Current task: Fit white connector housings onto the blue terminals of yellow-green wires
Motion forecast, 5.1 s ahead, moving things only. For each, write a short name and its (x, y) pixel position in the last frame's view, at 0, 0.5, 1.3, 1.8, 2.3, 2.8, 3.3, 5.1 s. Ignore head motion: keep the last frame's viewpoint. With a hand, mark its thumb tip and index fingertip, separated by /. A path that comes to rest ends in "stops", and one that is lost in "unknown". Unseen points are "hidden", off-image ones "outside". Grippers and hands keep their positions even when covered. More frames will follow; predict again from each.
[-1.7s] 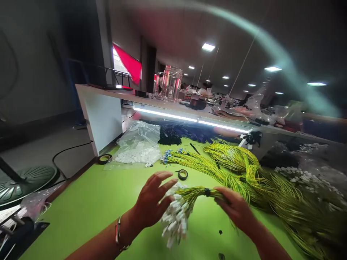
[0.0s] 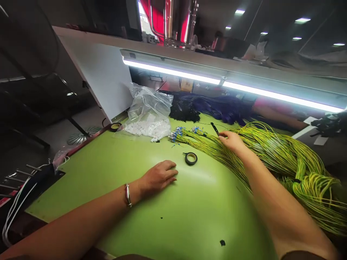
wire bundle with blue terminals: (230, 147) (235, 141) (223, 186) (222, 186) (222, 190) (218, 189) (215, 190) (208, 190)
black binding strip: hidden hidden hidden (179, 168) (176, 176) (173, 177) (181, 169) hidden
left hand: (175, 178)/(178, 174) (176, 178)/(177, 175) (171, 159)/(167, 153) (172, 161)/(167, 156) (172, 181)/(171, 154) (169, 172)/(167, 176) (170, 171)/(176, 170) (171, 176)/(175, 157)
right hand: (219, 137)/(218, 135) (215, 130)/(216, 127) (182, 174)/(182, 167) (181, 169)/(178, 169) (178, 173)/(178, 175) (177, 176)/(175, 179) (184, 164)/(185, 169) unknown

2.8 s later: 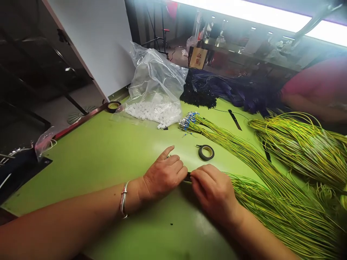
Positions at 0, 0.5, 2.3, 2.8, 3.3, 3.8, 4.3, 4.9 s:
wire bundle with blue terminals: (249, 199) (245, 202) (236, 203) (239, 196) (240, 194) (223, 194) (198, 175) (198, 175)
black binding strip: (188, 176) (197, 166) hidden hidden hidden hidden hidden hidden
clear plastic bag: (155, 89) (155, 89) (155, 89) (155, 89) (155, 89) (163, 91) (154, 86) (135, 83)
pile of white connector housings: (153, 113) (153, 113) (153, 113) (153, 113) (153, 113) (153, 113) (145, 114) (141, 131)
left hand: (182, 169)/(179, 174) (184, 169)/(190, 167) (183, 173)/(189, 151) (175, 152)/(178, 153) (140, 94)/(125, 78) (138, 85)/(140, 87) (101, 72)/(119, 84) (103, 101)/(109, 94)
right hand: (194, 177)/(191, 181) (202, 162)/(201, 167) unknown

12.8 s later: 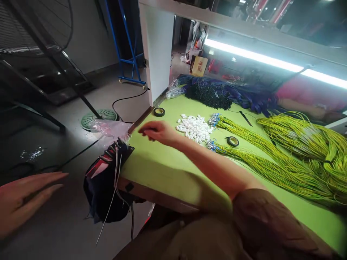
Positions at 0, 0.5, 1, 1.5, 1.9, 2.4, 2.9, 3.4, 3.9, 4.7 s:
wire bundle with blue terminals: (258, 165) (293, 177) (275, 149) stops
white connector housing: hidden hidden hidden (212, 148) (228, 145) (233, 145) (235, 146) (235, 147) (232, 151) (229, 181)
yellow-green wire with blue terminal: hidden hidden (222, 151) (217, 151) (237, 150) (239, 152) (239, 153) (240, 152) (238, 154) (241, 177)
right hand: (146, 131)/(141, 136) (228, 154)/(223, 154) (229, 143)/(224, 142) (211, 148)/(208, 149) (226, 148)/(226, 152) (229, 152)/(228, 157) (229, 154)/(228, 159) (227, 152)/(227, 157) (225, 156)/(226, 160) (227, 151)/(229, 152)

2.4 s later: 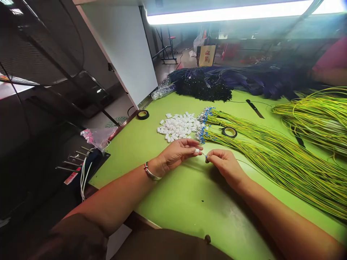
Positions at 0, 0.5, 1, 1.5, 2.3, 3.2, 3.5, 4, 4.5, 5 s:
white connector housing: (197, 151) (198, 154) (200, 155) (202, 159) (186, 201) stops
yellow-green wire with blue terminal: (220, 159) (219, 160) (216, 159) (216, 161) (209, 198) stops
white connector housing: hidden hidden hidden hidden hidden hidden hidden hidden (188, 142) (207, 160)
yellow-green wire with blue terminal: hidden hidden hidden hidden hidden (213, 149) (221, 150) (217, 153) (209, 155) (219, 162)
left hand: (199, 150)/(199, 146) (201, 154)/(202, 149) (203, 157)/(203, 153) (204, 159)/(204, 156) (196, 152)/(201, 148) (202, 158)/(208, 154) (197, 152)/(203, 145) (176, 140)/(180, 141) (184, 145)/(189, 145) (208, 163)/(206, 157)
right hand: (208, 158)/(207, 164) (208, 161)/(208, 167) (204, 158)/(206, 164) (205, 163)/(207, 168) (215, 155)/(219, 155) (209, 151)/(209, 154) (218, 150)/(221, 155) (213, 154)/(213, 156) (208, 156)/(209, 161) (218, 165)/(217, 169)

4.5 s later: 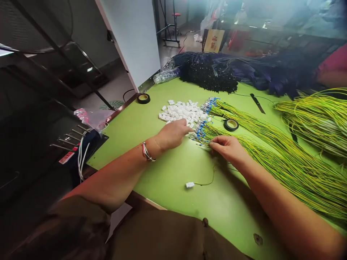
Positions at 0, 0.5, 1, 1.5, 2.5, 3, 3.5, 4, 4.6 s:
white connector housing: (190, 130) (210, 149) (211, 151) (210, 151) (213, 153) (213, 151) (205, 165) (205, 172) (205, 172)
yellow-green wire with blue terminal: (210, 144) (220, 152) (216, 155) (215, 155) (218, 156) (218, 153) (218, 167) (217, 175) (217, 175)
left hand: (187, 133)/(192, 134) (211, 151)/(210, 145) (212, 153)/(209, 150) (211, 153)/(208, 151) (214, 152)/(212, 151) (214, 151)/(212, 148) (206, 167)/(207, 168) (203, 148)/(204, 148) (206, 147)/(206, 150)
right hand: (211, 145)/(211, 149) (220, 154)/(219, 157) (216, 156)/(214, 160) (215, 156)/(214, 161) (217, 157)/(216, 159) (216, 155)/(215, 158) (221, 150)/(217, 147) (214, 154)/(217, 155) (214, 151)/(212, 151)

